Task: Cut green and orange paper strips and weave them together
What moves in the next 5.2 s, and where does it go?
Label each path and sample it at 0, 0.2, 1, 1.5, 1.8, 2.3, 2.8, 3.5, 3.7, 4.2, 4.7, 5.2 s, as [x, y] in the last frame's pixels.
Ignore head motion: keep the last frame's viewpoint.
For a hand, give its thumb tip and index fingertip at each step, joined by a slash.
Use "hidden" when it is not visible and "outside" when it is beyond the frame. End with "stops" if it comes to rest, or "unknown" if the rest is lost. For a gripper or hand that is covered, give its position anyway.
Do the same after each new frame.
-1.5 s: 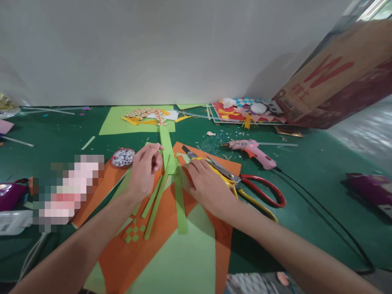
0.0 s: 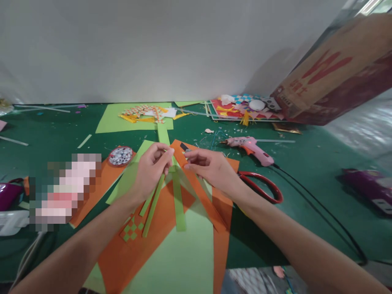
orange paper strip, creased lengthwise: [200, 192] [200, 192] [201, 190] [183, 169] [183, 168] [177, 163] [171, 176] [178, 168] [178, 168] [179, 178] [174, 186] [167, 199]
flat orange paper strip: hidden hidden hidden [187, 176] [193, 187] [194, 187] [196, 190] stops
left hand: [174, 149]/[172, 155] [175, 150]/[172, 152] [182, 155]/[178, 167] [163, 139]/[159, 154] [189, 158]/[182, 162] [185, 156]/[187, 157] [181, 159]/[186, 169] [188, 166]/[189, 177] [192, 168]/[188, 178] [194, 170]/[190, 183] [195, 172]/[187, 183] [197, 172]/[188, 190]
right hand: [183, 165]/[182, 158] [183, 166]/[183, 160] [185, 162]/[186, 165] [180, 167]/[188, 174] [186, 164]/[192, 173] [181, 169]/[189, 174] [186, 157]/[188, 162] [185, 161]/[194, 168] [185, 161]/[198, 169] [187, 157]/[200, 167] stops

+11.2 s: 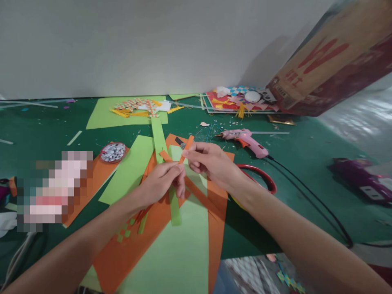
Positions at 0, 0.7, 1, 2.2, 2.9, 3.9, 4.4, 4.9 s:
orange paper strip, creased lengthwise: [167, 192] [170, 185] [172, 181] [178, 172] [179, 169] [183, 160] [187, 152] [190, 146]

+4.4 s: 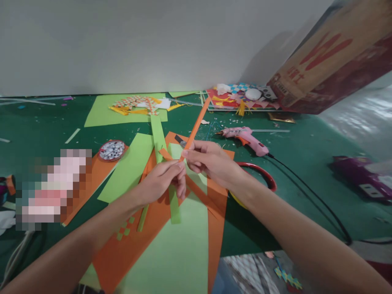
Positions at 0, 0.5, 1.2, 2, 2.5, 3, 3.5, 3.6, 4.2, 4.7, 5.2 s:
orange paper strip, creased lengthwise: [186, 149] [190, 144] [190, 138] [197, 129] [195, 126] [202, 122] [200, 119] [196, 120] [201, 112] [192, 112] [190, 111]
left hand: [184, 163]/[178, 180] [184, 163]/[178, 179] [184, 162]/[180, 179] [185, 162]/[182, 178] [184, 161]/[182, 178] [182, 152]/[189, 175] [182, 156]/[190, 174] [182, 158]/[190, 174] [184, 163]/[185, 178] stops
right hand: [180, 151]/[195, 159] [179, 150]/[197, 159] [178, 153]/[189, 161] [180, 149]/[194, 159] [179, 153]/[188, 161] [181, 150]/[192, 158] [180, 152]/[190, 160] [180, 152]/[190, 160] [182, 148]/[194, 157] [178, 154]/[186, 160] [177, 154]/[188, 159]

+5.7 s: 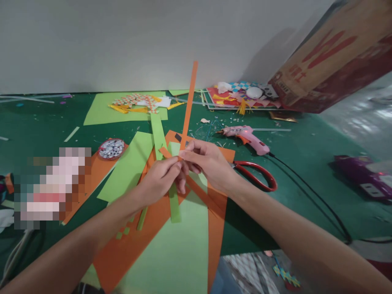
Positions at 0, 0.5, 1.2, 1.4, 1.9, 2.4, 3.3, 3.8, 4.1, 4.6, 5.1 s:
orange paper strip, creased lengthwise: [189, 112] [194, 110] [204, 103] [209, 98] [207, 104] [206, 102] [208, 106] [198, 123] [189, 137] [185, 144] [185, 145]
right hand: [177, 151]/[189, 158] [179, 150]/[190, 156] [178, 151]/[190, 158] [177, 150]/[189, 158] [177, 149]/[190, 158] [178, 157]/[186, 159] [181, 153]/[193, 155] [183, 150]/[196, 154] [183, 151]/[197, 155] [178, 156]/[191, 160] [179, 157]/[193, 160]

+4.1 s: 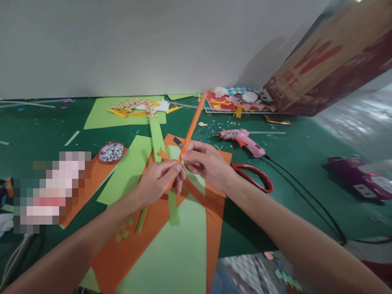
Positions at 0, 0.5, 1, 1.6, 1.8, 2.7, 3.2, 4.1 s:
orange paper strip, creased lengthwise: [187, 141] [182, 148] [183, 149] [182, 155] [181, 156] [183, 157] [182, 161] [177, 166]

